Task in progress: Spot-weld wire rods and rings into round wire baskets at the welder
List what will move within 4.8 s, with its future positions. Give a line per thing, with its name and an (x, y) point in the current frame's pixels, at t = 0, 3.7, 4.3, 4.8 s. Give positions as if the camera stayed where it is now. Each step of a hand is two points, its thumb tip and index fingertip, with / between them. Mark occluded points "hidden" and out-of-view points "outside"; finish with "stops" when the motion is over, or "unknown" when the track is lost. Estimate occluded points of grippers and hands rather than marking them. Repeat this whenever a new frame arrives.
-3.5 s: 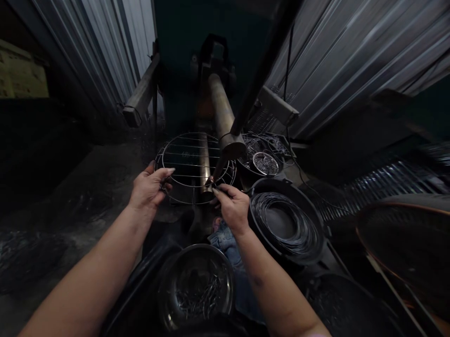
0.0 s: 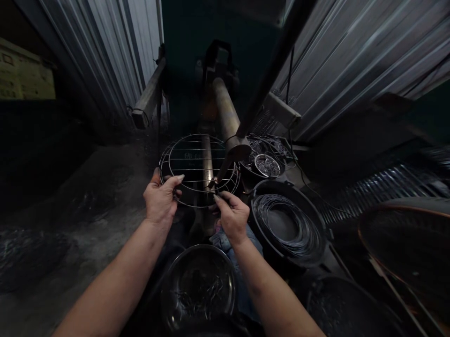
round wire basket: (200, 170) (187, 181) (195, 174) (194, 172)
left hand: (184, 175)/(172, 172) (169, 189)/(155, 184) (178, 185)/(164, 175) (177, 180)/(164, 171)
right hand: (216, 196)/(215, 197) (202, 280)/(196, 278) (215, 198)/(211, 196) (216, 194)/(215, 192)

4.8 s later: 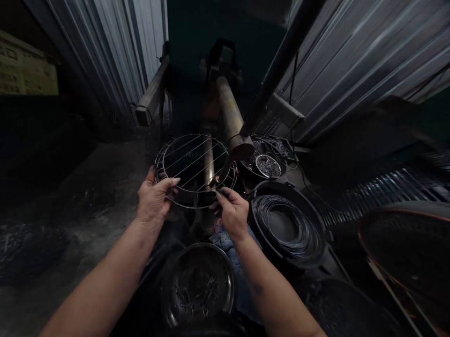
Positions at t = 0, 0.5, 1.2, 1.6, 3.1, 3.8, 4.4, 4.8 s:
left hand: (179, 178)/(166, 168) (182, 174)/(168, 167) (183, 173)/(168, 168) (184, 172)/(169, 170) (186, 177)/(171, 170) (188, 173)/(171, 171) unknown
right hand: (217, 192)/(216, 191) (219, 188)/(219, 187) (222, 186)/(222, 186) (208, 280)/(203, 279) (217, 191)/(217, 190) (218, 195)/(216, 192) (224, 211)/(224, 202) (211, 281)/(207, 276)

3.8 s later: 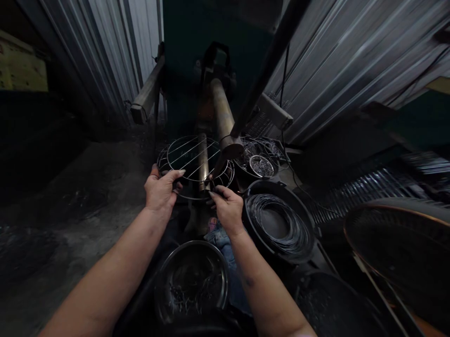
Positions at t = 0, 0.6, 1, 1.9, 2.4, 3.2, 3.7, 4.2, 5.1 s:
right hand: (212, 193)/(210, 190) (218, 209)/(218, 200) (205, 278)/(202, 274) (210, 193)/(207, 190) (213, 192)/(213, 193) (215, 186)/(208, 192) (214, 189)/(214, 189) stops

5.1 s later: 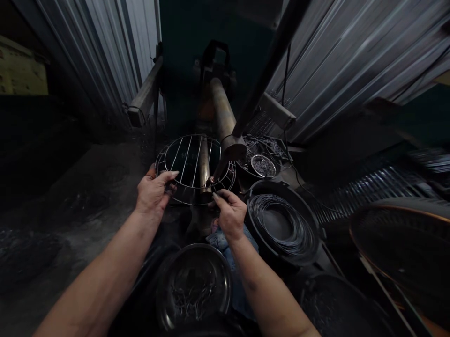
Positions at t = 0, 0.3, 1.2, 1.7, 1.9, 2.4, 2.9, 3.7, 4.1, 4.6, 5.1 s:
round wire basket: (195, 169) (197, 169) (196, 171) (194, 171) (192, 170) (195, 168) (201, 166) (202, 171) (203, 171) (208, 175) hidden
left hand: (178, 173)/(167, 168) (179, 170)/(167, 168) (179, 173)/(165, 173) (177, 175)/(163, 173) (177, 176)/(165, 173) (182, 174)/(169, 169) (187, 171)/(174, 167) (187, 170)/(173, 167) (188, 168)/(174, 168) (187, 178)/(177, 180) unknown
right hand: (214, 194)/(215, 194) (216, 190)/(216, 192) (204, 291)/(200, 292) (218, 200)/(217, 197) (207, 196)/(205, 194) (210, 195)/(208, 192) (215, 191)/(213, 190) (214, 194)/(213, 193) (213, 193)/(213, 192) (243, 184)/(240, 185) (238, 180)/(239, 176)

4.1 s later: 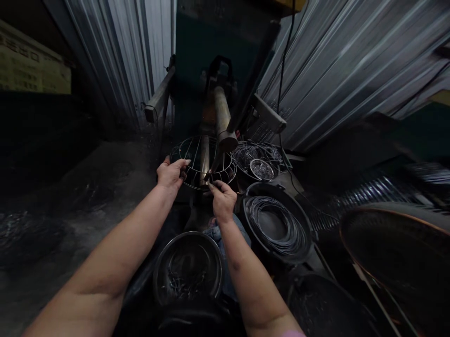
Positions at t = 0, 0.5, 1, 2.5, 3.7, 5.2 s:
round wire basket: (203, 163) (207, 168) hidden hidden (195, 188) (207, 185)
left hand: (190, 160)/(178, 159) (188, 169)/(180, 171) unknown
right hand: (211, 182)/(211, 182) (237, 177)/(235, 179) (234, 174)/(235, 171) (228, 195)/(229, 193) (223, 200)/(218, 198) (226, 181)/(227, 180)

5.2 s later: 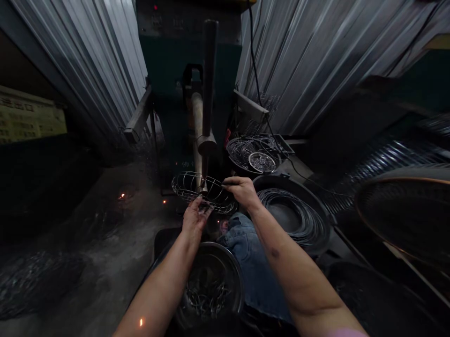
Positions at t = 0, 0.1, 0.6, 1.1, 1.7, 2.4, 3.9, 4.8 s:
left hand: (202, 199)/(199, 199) (202, 199)/(199, 199) (196, 199)/(198, 199) (195, 198)/(201, 203) (206, 203)/(192, 189) (203, 201)/(191, 186) (208, 202)/(195, 192) (202, 197)/(193, 195)
right hand: (221, 186)/(222, 184) (220, 185)/(222, 184) (221, 190)/(219, 185) (222, 187)/(222, 184) (230, 198)/(229, 194) (226, 196)/(225, 193) (225, 192)/(224, 189) (218, 183)/(216, 183)

